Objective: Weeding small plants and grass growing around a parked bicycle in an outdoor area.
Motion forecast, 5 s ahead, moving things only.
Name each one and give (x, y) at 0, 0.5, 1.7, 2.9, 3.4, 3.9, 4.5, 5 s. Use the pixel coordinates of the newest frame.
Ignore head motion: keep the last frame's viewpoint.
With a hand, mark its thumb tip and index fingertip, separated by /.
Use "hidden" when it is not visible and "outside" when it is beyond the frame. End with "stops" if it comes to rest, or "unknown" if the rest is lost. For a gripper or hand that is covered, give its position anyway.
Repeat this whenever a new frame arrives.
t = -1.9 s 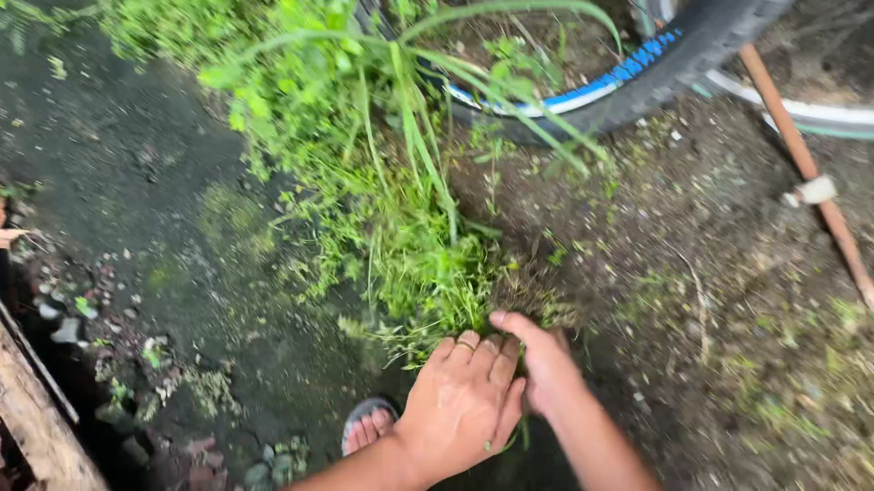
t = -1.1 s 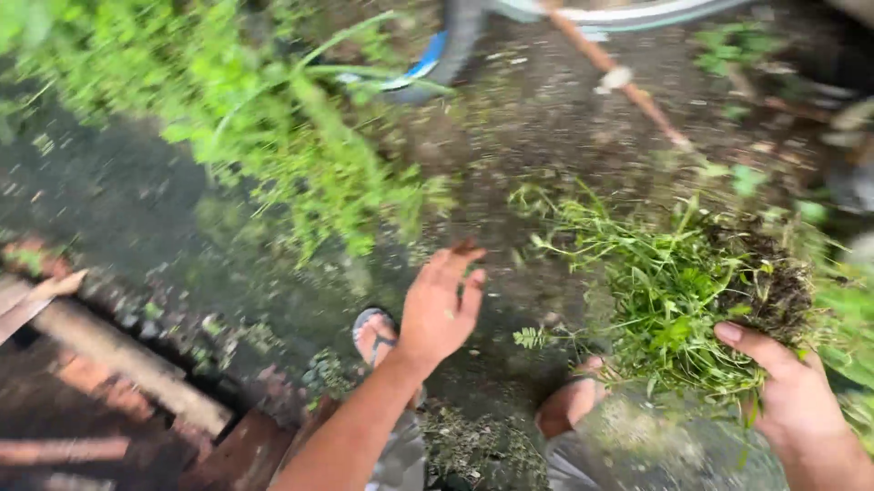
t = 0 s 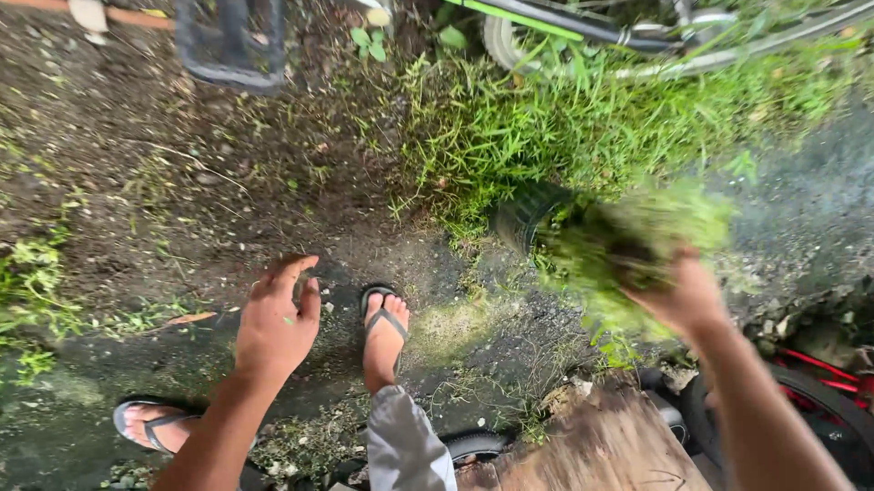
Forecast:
clump of weeds with soil: (635, 252) (631, 235) hidden hidden hidden hidden hidden hidden
left hand: (310, 283)/(310, 258) (312, 325)/(308, 302) (219, 435)/(219, 415) outside outside outside outside outside
right hand: (619, 285)/(650, 247) (591, 274)/(594, 252) (439, 306)/(447, 310) outside outside outside outside outside

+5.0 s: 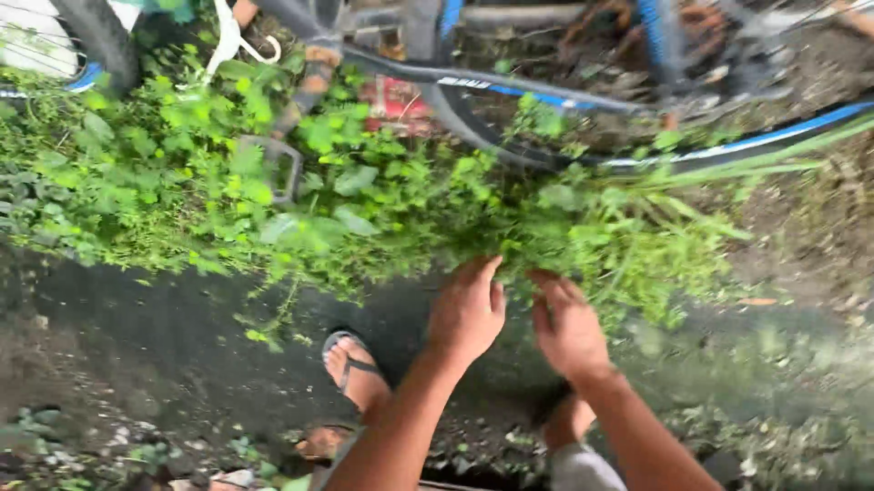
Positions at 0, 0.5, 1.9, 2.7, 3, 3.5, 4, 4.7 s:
bunch of long grass and leafy weeds: (639, 211) (639, 211) (657, 238) (655, 268) (652, 270) (654, 308) (676, 336) (775, 366)
left hand: (494, 281)/(490, 255) (473, 245)/(473, 219) (482, 240)/(487, 227) (481, 238)/(484, 230) (476, 235)/(479, 225) (475, 229)/(477, 220) (511, 239)/(512, 230) (591, 220)/(600, 211)
right hand: (537, 301)/(531, 272) (495, 244)/(491, 214) (591, 218)/(597, 201) (580, 225)/(585, 234) (577, 218)/(582, 232) (589, 262)/(597, 261) (665, 293)/(665, 296) (833, 327)/(808, 334)

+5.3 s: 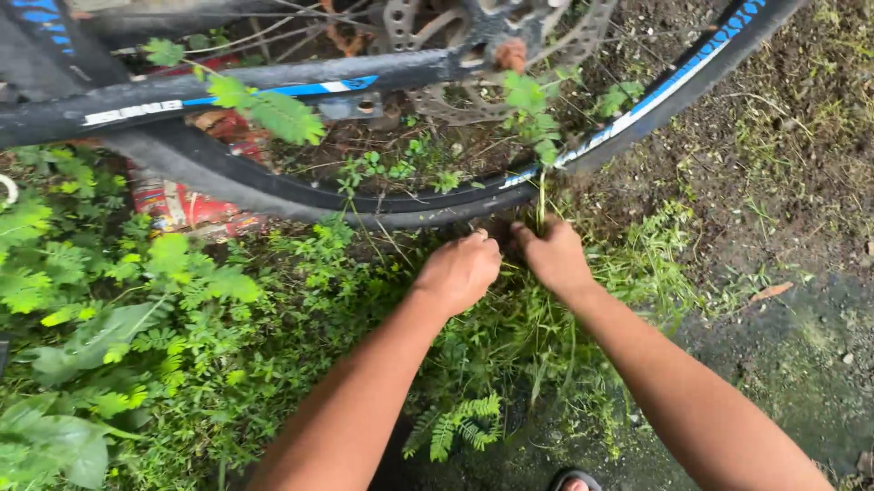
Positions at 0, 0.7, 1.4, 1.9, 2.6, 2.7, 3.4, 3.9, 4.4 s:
bunch of long grass and leafy weeds: (557, 307) (551, 315) (554, 323) (509, 331) (512, 326) (504, 330) (462, 365) (455, 396) (451, 396)
left hand: (490, 262)/(485, 268) (495, 306)/(487, 308) (407, 370)/(411, 346) (366, 364)/(363, 364) (343, 358)/(343, 362) (340, 358)/(341, 362) (290, 305)/(297, 306) (264, 279)/(274, 277) (347, 205)/(328, 218)
right hand: (518, 226)/(524, 231) (498, 267)/(489, 264) (513, 249)/(515, 261) (435, 215)/(458, 223) (427, 271)/(443, 279) (424, 277)/(438, 281) (384, 315)/(390, 302) (410, 403)/(403, 389) (379, 424)/(373, 402)

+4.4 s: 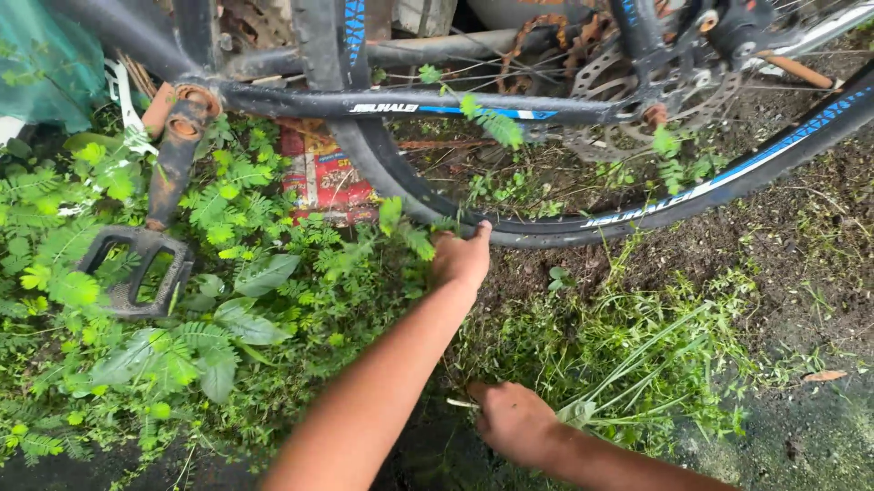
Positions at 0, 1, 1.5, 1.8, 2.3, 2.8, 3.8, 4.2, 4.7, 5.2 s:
bunch of long grass and leafy weeds: (553, 406) (574, 356) (525, 399) (537, 388) (546, 385) (529, 384) (533, 413) (529, 406) (588, 387) (598, 373)
left hand: (485, 230)/(459, 238) (379, 235)/(379, 243) (499, 332)/(492, 352) (508, 326)/(499, 332) (426, 269)/(419, 236) (399, 281)/(394, 274) (433, 376)/(431, 380) (522, 401)/(514, 405) (584, 409)/(569, 382) (519, 282)/(477, 277)
right hand: (484, 419)/(476, 401) (584, 259)/(567, 277) (510, 299)/(492, 314) (549, 309)/(534, 316) (552, 308)/(539, 305) (512, 293)/(502, 294) (524, 362)/(514, 363) (527, 368)/(506, 372) (599, 339)/(579, 350) (611, 315)/(603, 318)

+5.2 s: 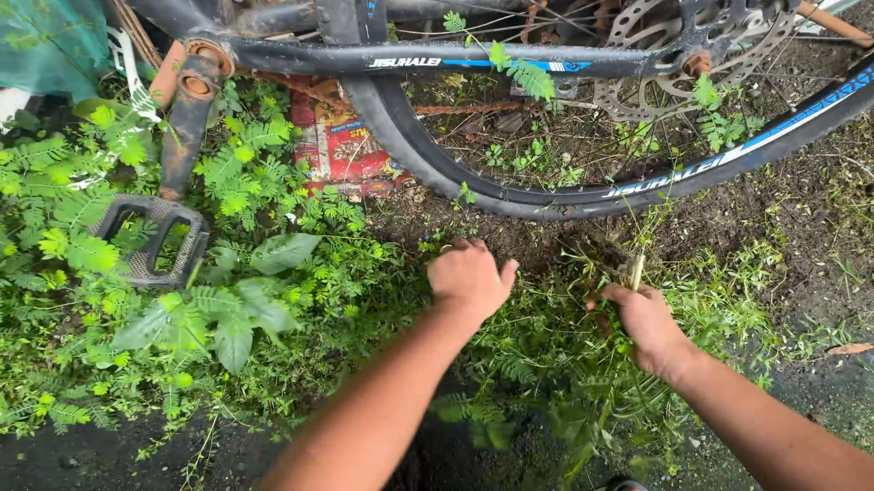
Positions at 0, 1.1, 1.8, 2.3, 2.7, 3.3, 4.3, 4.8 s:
bunch of long grass and leafy weeds: (594, 348) (522, 358) (527, 360) (516, 424) (545, 438) (661, 373) (635, 362) (639, 361)
left hand: (513, 259)/(471, 255) (474, 320)/(471, 320) (408, 287)/(411, 291) (419, 264)/(418, 264) (436, 264)/(436, 264) (493, 320)/(495, 305) (487, 342)/(487, 322) (482, 345)/(483, 325)
right hand: (607, 290)/(598, 293) (456, 294)/(491, 304) (481, 302)/(496, 307) (454, 399)/(461, 388) (489, 451)/(501, 438) (655, 338)/(652, 312) (608, 298)/(665, 249) (627, 298)/(631, 302)

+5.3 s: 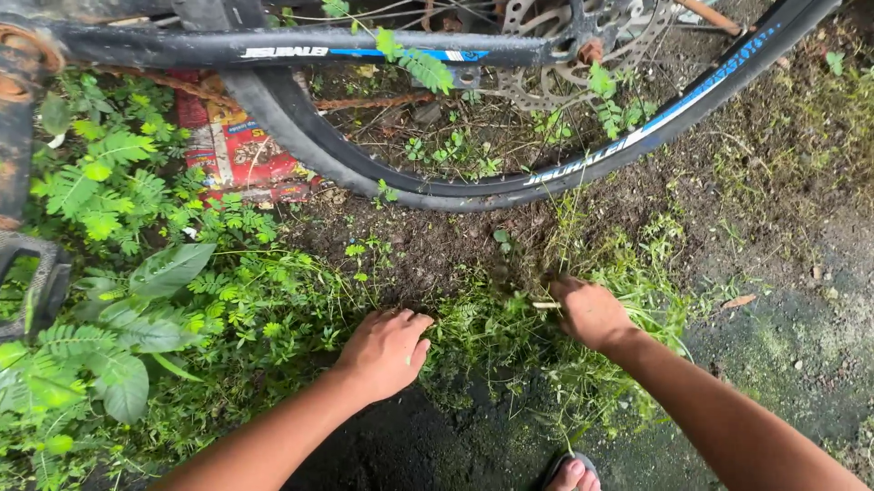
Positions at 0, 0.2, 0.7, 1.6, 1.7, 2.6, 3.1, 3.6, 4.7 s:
bunch of long grass and leafy weeds: (587, 348) (579, 362) (604, 375) (787, 399) (816, 426) (819, 422) (800, 344) outside outside
left hand: (422, 345)/(423, 325) (434, 328)/(425, 320) (548, 212)/(542, 221) (551, 198)/(554, 216) (537, 194)/(549, 212) (569, 195)/(564, 201) (870, 304)/(847, 300) outside outside
right hand: (554, 318)/(552, 284) (572, 351)/(540, 319) (615, 376)/(597, 333) (616, 437)/(612, 435) (562, 460)/(559, 458) (870, 399)/(849, 387) (820, 306)/(804, 304) outside outside

